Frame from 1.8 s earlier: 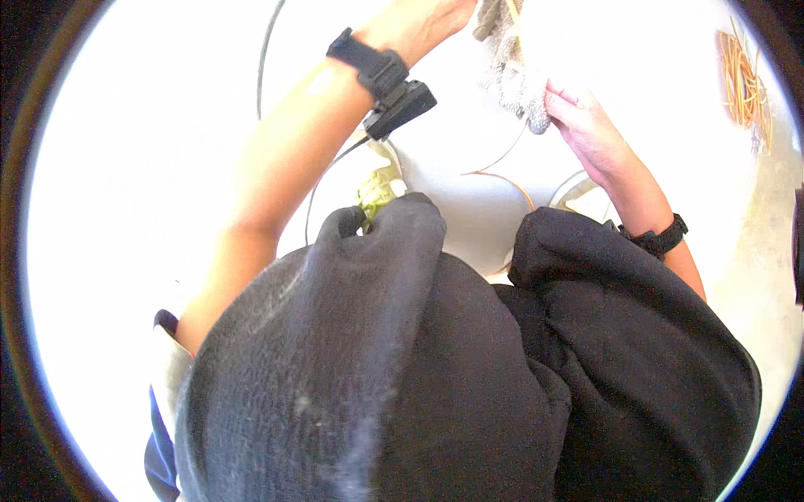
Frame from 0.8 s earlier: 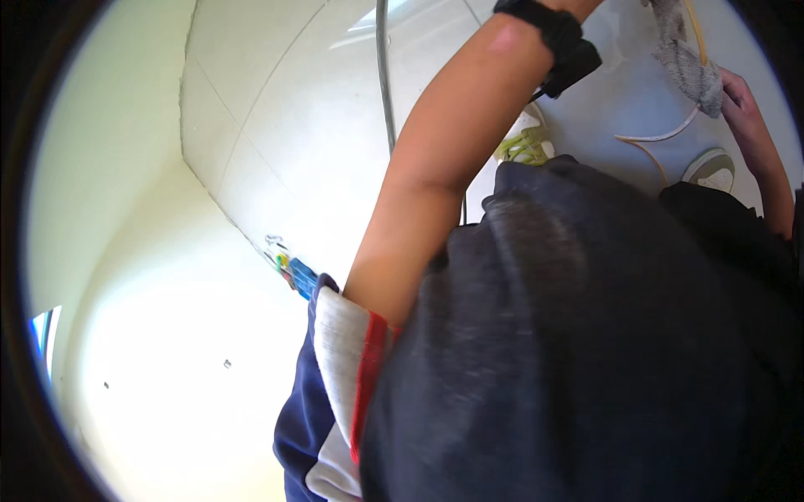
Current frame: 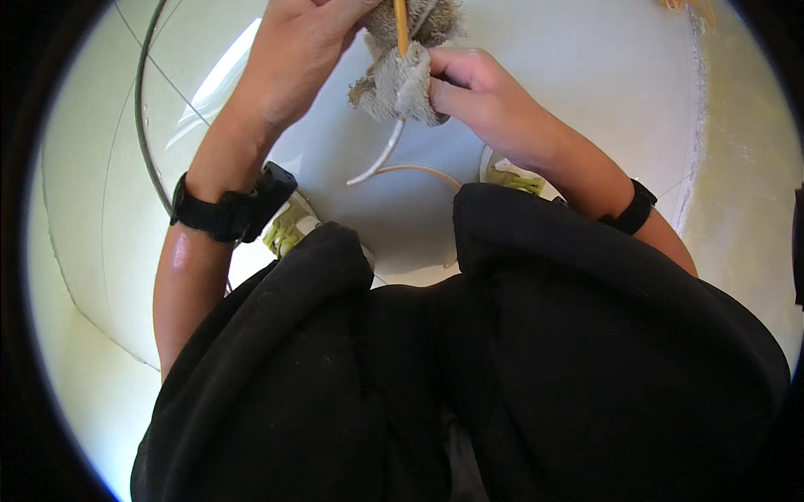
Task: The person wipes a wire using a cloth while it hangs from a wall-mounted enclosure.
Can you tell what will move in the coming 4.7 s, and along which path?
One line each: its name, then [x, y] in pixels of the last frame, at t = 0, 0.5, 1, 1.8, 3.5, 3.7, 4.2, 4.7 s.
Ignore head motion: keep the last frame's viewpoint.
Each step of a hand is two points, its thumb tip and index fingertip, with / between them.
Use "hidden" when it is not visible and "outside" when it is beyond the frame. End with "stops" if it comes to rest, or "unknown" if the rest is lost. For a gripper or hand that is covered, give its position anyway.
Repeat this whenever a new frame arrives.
grey cloth rag: [404, 69] [394, 59] [368, 79] [366, 70] [362, 99] [382, 51] [307, 84] [342, 65]
yellow wire with white coating: [401, 123] [399, 100] [401, 123] [402, 113] [330, 141] [340, 143] [379, 109] [377, 117]
left hand: outside outside outside outside [321, 112]/[333, 91] [328, 127]/[341, 113] [226, 75]/[257, 51] outside
right hand: [407, 83]/[384, 89] [410, 46]/[380, 55] [397, 81]/[378, 89] [384, 64]/[352, 73] [395, 80]/[373, 76] [401, 29]/[378, 26] [342, 49]/[359, 61] [362, 50]/[352, 81]

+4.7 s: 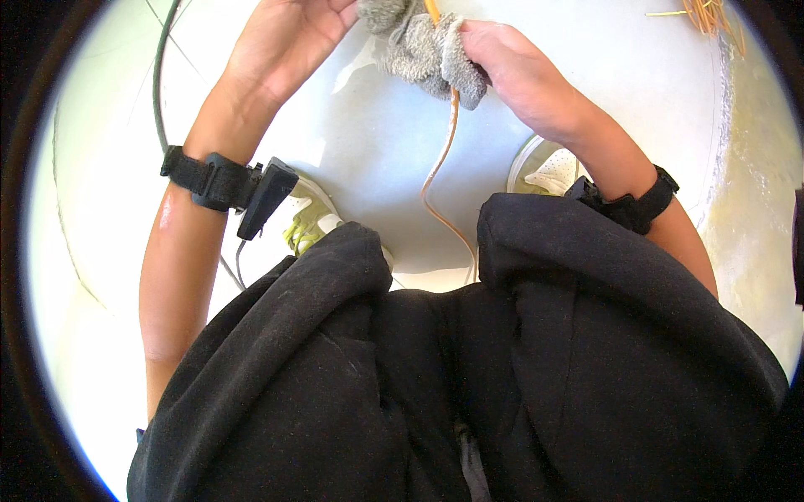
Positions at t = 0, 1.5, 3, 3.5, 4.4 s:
grey cloth rag: [425, 48] [449, 58] [425, 81] [432, 99] [404, 83]
yellow wire with white coating: [455, 103] [470, 101] [466, 119] [472, 102] [443, 82]
left hand: outside [462, 1]/[450, 5] outside outside/[341, 1] outside
right hand: [450, 37]/[431, 65] [455, 37]/[448, 79] [440, 63]/[422, 99] [477, 120]/[480, 150] [454, 92]/[449, 127]

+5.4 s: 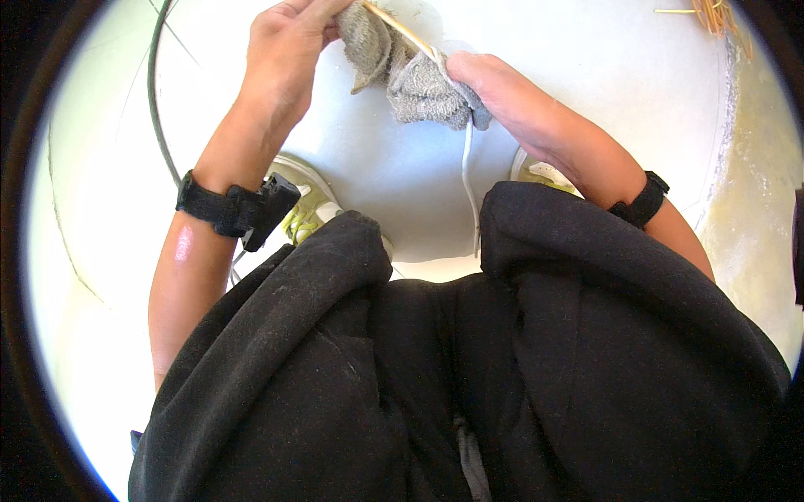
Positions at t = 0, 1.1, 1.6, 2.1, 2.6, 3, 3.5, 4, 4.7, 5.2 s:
grey cloth rag: [408, 73] [390, 38] [386, 66] [385, 74] [334, 73] [330, 53] [339, 76] [312, 53] [304, 52] [320, 56]
yellow wire with white coating: [437, 60] [409, 58] [433, 102] [410, 79] [367, 93] [366, 64] [378, 68] [337, 74] [332, 76] [361, 81]
left hand: outside outside outside [264, 8]/[286, 1] [253, 9]/[279, 3] outside [212, 4]/outside outside outside outside/[259, 1]
right hand: [439, 64]/[424, 100] [376, 5]/[364, 38] [391, 59]/[381, 73] [431, 103]/[435, 117] [336, 67]/[338, 84] [305, 19]/[302, 51] [389, 82]/[378, 100] [280, 36]/[308, 58] [284, 21]/[306, 58] [306, 35]/[310, 66]

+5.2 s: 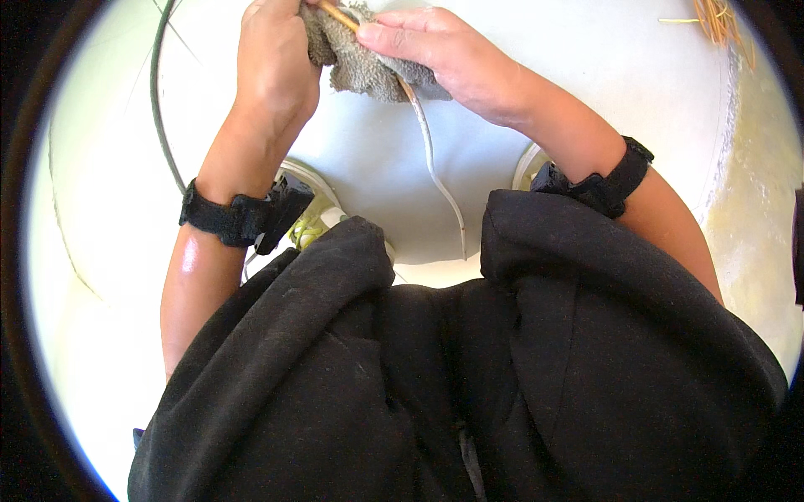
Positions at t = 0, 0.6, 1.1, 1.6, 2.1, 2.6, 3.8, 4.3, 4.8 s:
grey cloth rag: [367, 60] [373, 66] [375, 85] [335, 53] [371, 83] [355, 86] [389, 90] [378, 76] [376, 82]
yellow wire with white coating: [407, 90] [401, 77] [404, 97] [329, 24] [383, 71] [415, 129] [435, 102] [383, 39] [409, 60]
left hand: outside outside/[272, 5] outside/[306, 6] outside [250, 6]/[265, 19] outside/[323, 14] outside/[338, 21] outside/[317, 3] [264, 6]/[274, 8]
right hand: [358, 37]/[353, 69] [420, 87]/[432, 111] [386, 58]/[362, 74] [354, 65]/[378, 77] [418, 99]/[431, 116] [355, 77]/[376, 87] [394, 61]/[398, 97] [403, 65]/[408, 82] [459, 86]/[466, 103]

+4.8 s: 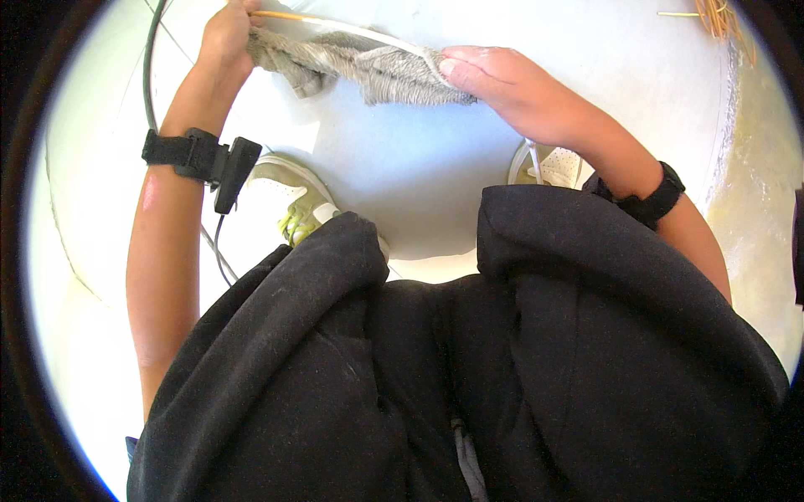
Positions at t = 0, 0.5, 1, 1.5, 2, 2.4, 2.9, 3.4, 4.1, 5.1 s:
grey cloth rag: [362, 68] [344, 45] [318, 44] [350, 64] [365, 77] [328, 58] [335, 53] [329, 64] [330, 36] [328, 33]
yellow wire with white coating: [396, 44] [389, 44] [362, 42] [355, 49] [385, 56] [350, 44] [368, 46] [367, 64] [373, 42] [388, 66]
left hand: outside/[258, 0] outside outside outside/[269, 22] [226, 15]/[245, 21] [196, 8]/[211, 22] outside [185, 25]/[201, 30] outside outside
right hand: [449, 65]/[457, 86] [416, 59]/[429, 81] [302, 8]/[305, 44] [372, 56]/[385, 76] [456, 85]/[479, 101] [426, 78]/[450, 95] [298, 29]/[314, 44] [427, 98]/[447, 115] outside/[337, 6] [339, 19]/[345, 38]

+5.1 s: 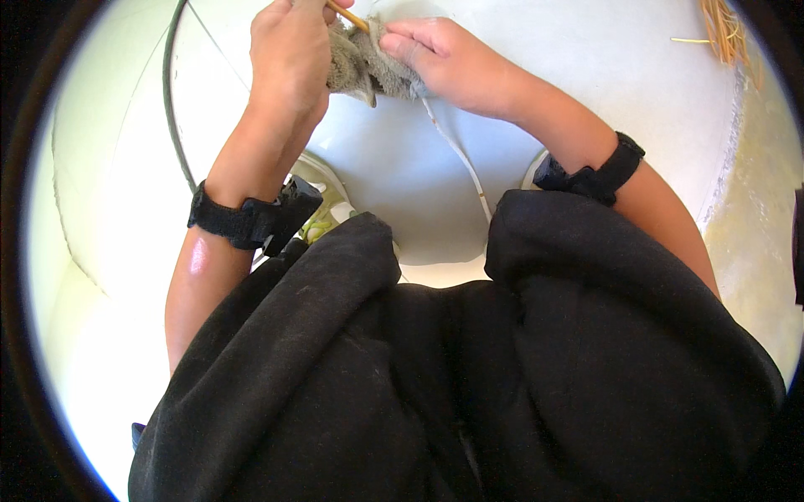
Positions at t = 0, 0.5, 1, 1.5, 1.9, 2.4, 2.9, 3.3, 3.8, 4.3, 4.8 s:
grey cloth rag: [371, 63] [386, 92] [365, 86] [391, 93] [380, 99] [369, 92] [364, 117] [367, 64] [371, 86] [383, 102] [410, 110]
yellow wire with white coating: [423, 100] [413, 86] [361, 44] [418, 78] [366, 55] [392, 78] [415, 171] [376, 51] [394, 73] [399, 107] [394, 62]
left hand: outside [296, 9]/[320, 31] outside/[346, 25] outside/[324, 22] [343, 16]/[359, 46] [270, 17]/[291, 35] [317, 8]/[335, 40] outside/[301, 2] outside/[328, 13] [368, 16]/[382, 43] [383, 34]/[407, 56]
right hand: [381, 51]/[384, 65] [437, 106]/[436, 115] [375, 69]/[392, 86] [441, 100]/[451, 112] [380, 73]/[394, 91] [428, 96]/[441, 110] [349, 111]/[363, 124] [396, 78]/[415, 95] [407, 89]/[405, 116] [370, 60]/[368, 85] [399, 72]/[383, 77]

